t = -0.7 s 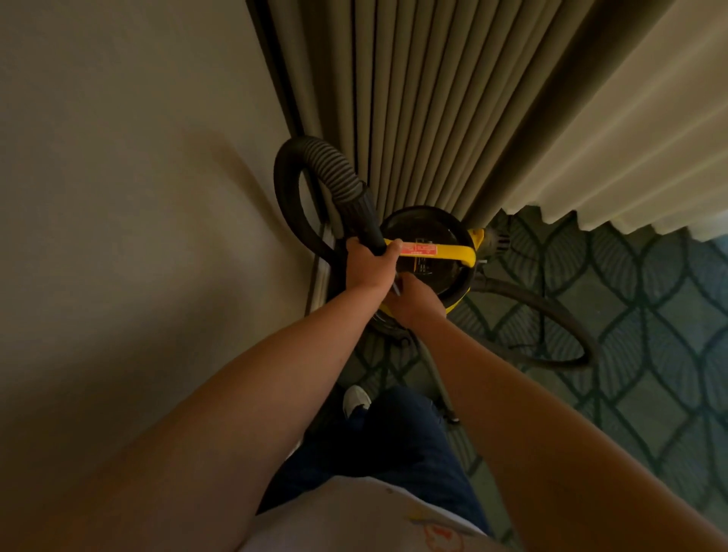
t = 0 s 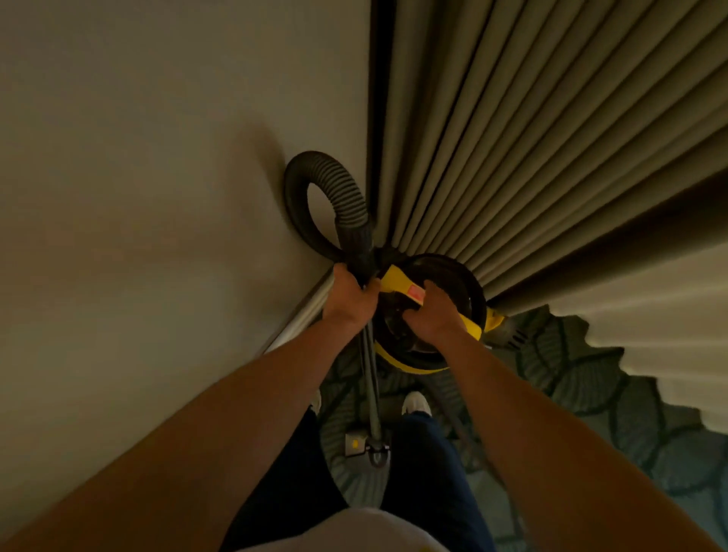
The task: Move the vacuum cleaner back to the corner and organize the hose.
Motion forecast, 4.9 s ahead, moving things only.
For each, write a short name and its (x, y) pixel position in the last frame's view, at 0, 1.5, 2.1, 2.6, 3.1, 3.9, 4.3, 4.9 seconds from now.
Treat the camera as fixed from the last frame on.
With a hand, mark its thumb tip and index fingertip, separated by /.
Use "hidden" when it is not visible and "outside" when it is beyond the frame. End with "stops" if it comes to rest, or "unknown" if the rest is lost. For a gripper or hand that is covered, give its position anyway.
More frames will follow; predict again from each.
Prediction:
black and yellow vacuum canister: (428, 313) (441, 324) (485, 316) (490, 304) (499, 337) (454, 341) (445, 341) (442, 352)
black vacuum hose with metal wand: (356, 245) (347, 257) (332, 207) (330, 219) (311, 244) (252, 292) (213, 347) (205, 353)
left hand: (375, 277)/(355, 263) (371, 285)/(352, 278) (360, 237)/(331, 221) (347, 258)/(323, 250) (332, 279)/(307, 274) (284, 317)/(251, 317) (250, 368)/(216, 375) (244, 376)/(212, 384)
right hand: (405, 309)/(428, 279) (417, 319)/(429, 321) (463, 297)/(477, 304) (471, 273)/(484, 284) (486, 297)/(496, 311) (434, 301)/(445, 311) (421, 303)/(433, 312) (431, 303)/(443, 316)

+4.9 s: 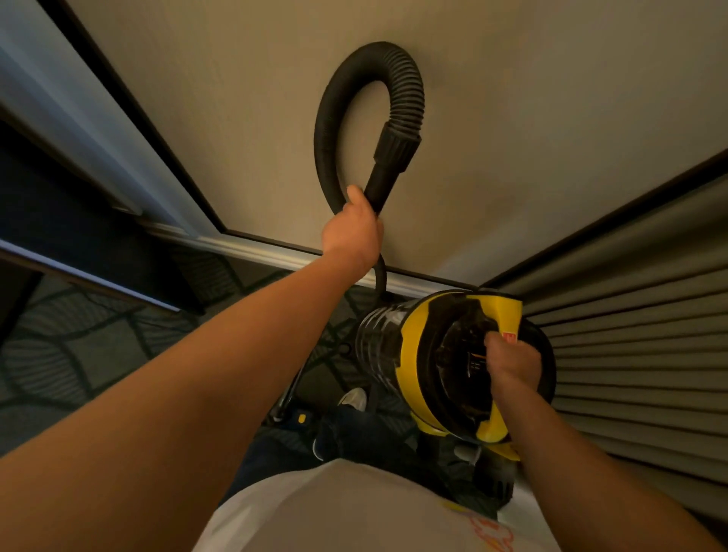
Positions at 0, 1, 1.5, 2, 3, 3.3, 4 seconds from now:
black and yellow vacuum canister: (457, 362) (475, 324) (486, 325) (484, 329) stops
black vacuum hose with metal wand: (381, 182) (400, 205) (401, 218) (408, 219) (495, 216) (521, 196) (553, 202)
left hand: (375, 216)/(359, 199) (403, 228)/(386, 216) (404, 242)/(388, 228) (411, 240)/(395, 228) (489, 244)/(474, 227) (517, 226)/(509, 207) (538, 226)/(538, 207)
right hand: (488, 335)/(484, 350) (487, 300)/(488, 311) (499, 300)/(502, 316) (484, 313)/(493, 322) (466, 290)/(461, 272) (473, 271)/(473, 245) (486, 236)/(487, 236)

